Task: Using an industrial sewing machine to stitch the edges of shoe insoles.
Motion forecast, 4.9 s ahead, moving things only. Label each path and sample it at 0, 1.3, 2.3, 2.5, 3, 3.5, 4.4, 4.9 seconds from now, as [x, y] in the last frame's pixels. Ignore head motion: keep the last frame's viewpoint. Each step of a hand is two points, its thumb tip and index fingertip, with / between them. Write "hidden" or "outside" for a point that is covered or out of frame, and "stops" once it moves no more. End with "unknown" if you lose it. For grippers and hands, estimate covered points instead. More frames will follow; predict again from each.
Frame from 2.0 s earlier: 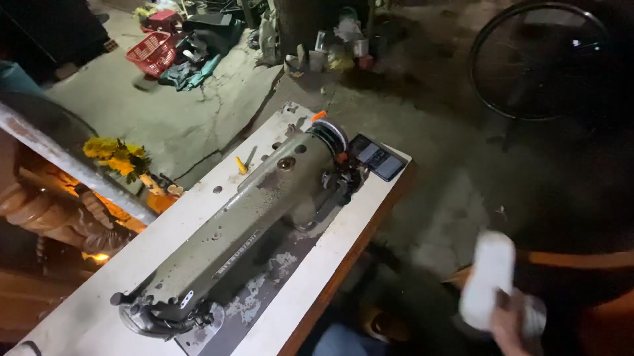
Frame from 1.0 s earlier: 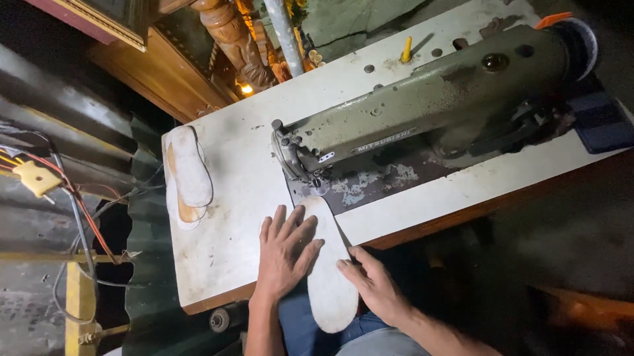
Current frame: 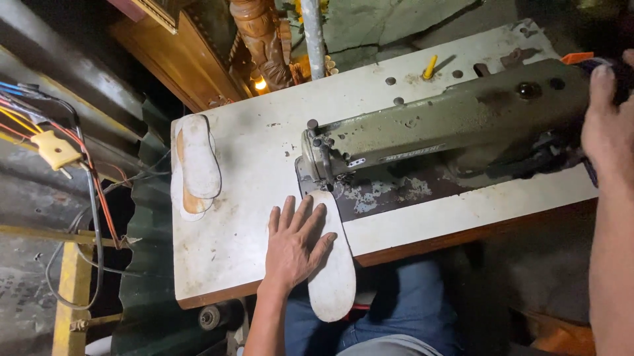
white shoe insole: [328, 256] [329, 253] [321, 225] [322, 225] [322, 224] [331, 251] hidden hidden
sewing machine handwheel: [606, 81] [602, 84] [595, 84] [580, 87] [590, 83] [611, 84] [603, 81] [609, 80]
left hand: [332, 236]/[322, 204] [332, 233]/[322, 200] [330, 224]/[314, 203] [326, 222]/[311, 201] [322, 221]/[307, 200] [329, 230]/[318, 201] unknown
right hand: [601, 73]/[618, 56] [616, 68]/[598, 56] [629, 61]/[595, 56] [617, 44]/[604, 65] [631, 49]/[598, 58] [621, 76]/[619, 54] outside/[605, 56] outside/[624, 39]

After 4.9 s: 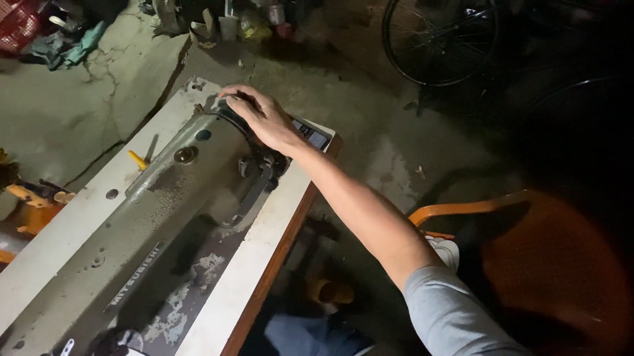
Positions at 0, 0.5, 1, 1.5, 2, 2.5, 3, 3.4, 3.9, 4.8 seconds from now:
right hand: [231, 97]/[222, 86] [209, 315]/[187, 298] outside outside outside outside outside outside outside outside

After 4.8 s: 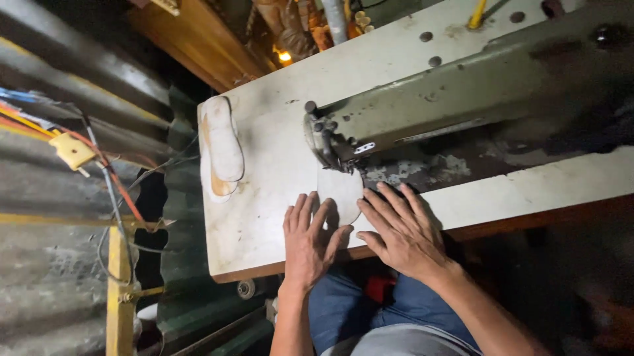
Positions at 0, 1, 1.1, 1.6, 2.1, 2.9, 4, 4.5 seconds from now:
white shoe insole: [339, 173] [332, 163] [331, 160] [328, 154] [329, 145] [313, 151] [303, 179] [305, 183]
left hand: [349, 230]/[330, 200] [342, 219]/[326, 193] [341, 219]/[325, 193] [337, 210]/[326, 191] [337, 197]/[330, 181] [313, 175]/[314, 161] [325, 204]/[311, 184] [318, 197]/[291, 170]
right hand: [357, 233]/[357, 203] [348, 225]/[349, 198] [347, 226]/[348, 198] [351, 218]/[347, 195] [353, 215]/[349, 191] stops

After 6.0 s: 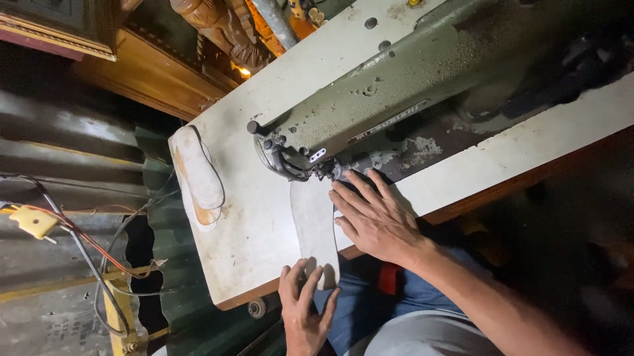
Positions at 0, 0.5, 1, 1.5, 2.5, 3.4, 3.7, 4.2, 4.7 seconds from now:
white shoe insole: [314, 225] [317, 220] [319, 215] [318, 211] [319, 204] [320, 200] [319, 197] [319, 194] [319, 190]
left hand: [337, 291]/[319, 266] [340, 284]/[324, 265] [348, 277]/[330, 249] [351, 270]/[329, 245] [355, 259]/[333, 232] [351, 249]/[332, 225] [349, 245]/[331, 223] [347, 240]/[331, 218] [341, 235]/[328, 214]

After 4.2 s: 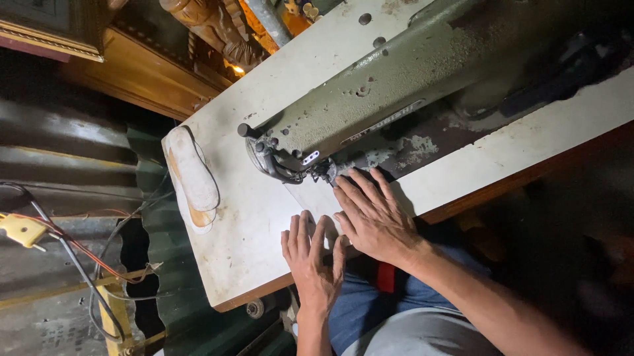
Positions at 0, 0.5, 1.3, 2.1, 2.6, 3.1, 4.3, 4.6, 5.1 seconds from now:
white shoe insole: [313, 195] [313, 191] [311, 186] [309, 170] [301, 158] [297, 151] [280, 160] [278, 177] [277, 206]
left hand: [342, 241]/[325, 219] [336, 236]/[323, 215] [325, 232]/[317, 210] [321, 221]/[308, 199] [317, 215]/[301, 193] [315, 209]/[299, 188] [320, 201]/[300, 192] [313, 204]/[303, 197] [320, 216]/[307, 197]

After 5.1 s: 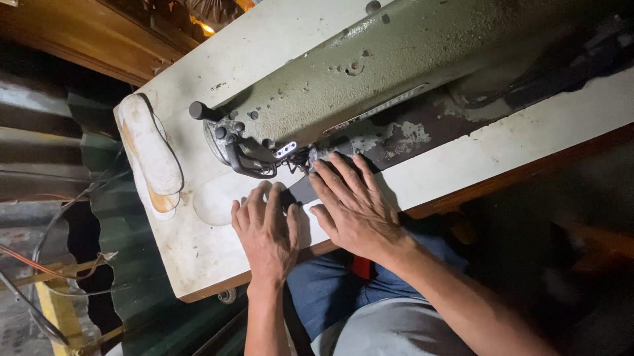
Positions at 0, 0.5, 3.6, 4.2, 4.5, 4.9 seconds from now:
white shoe insole: [246, 194] [257, 209] [277, 197] [276, 192] stops
left hand: [294, 207]/[280, 184] [267, 222]/[237, 202] [299, 267]/[278, 245] [288, 260]/[273, 237] [291, 254]/[273, 230] [288, 244]/[271, 222]
right hand: [310, 209]/[308, 178] [311, 211]/[311, 174] [582, 271]/[583, 227] [309, 213]/[304, 188] [306, 209]/[299, 185] [312, 208]/[299, 181]

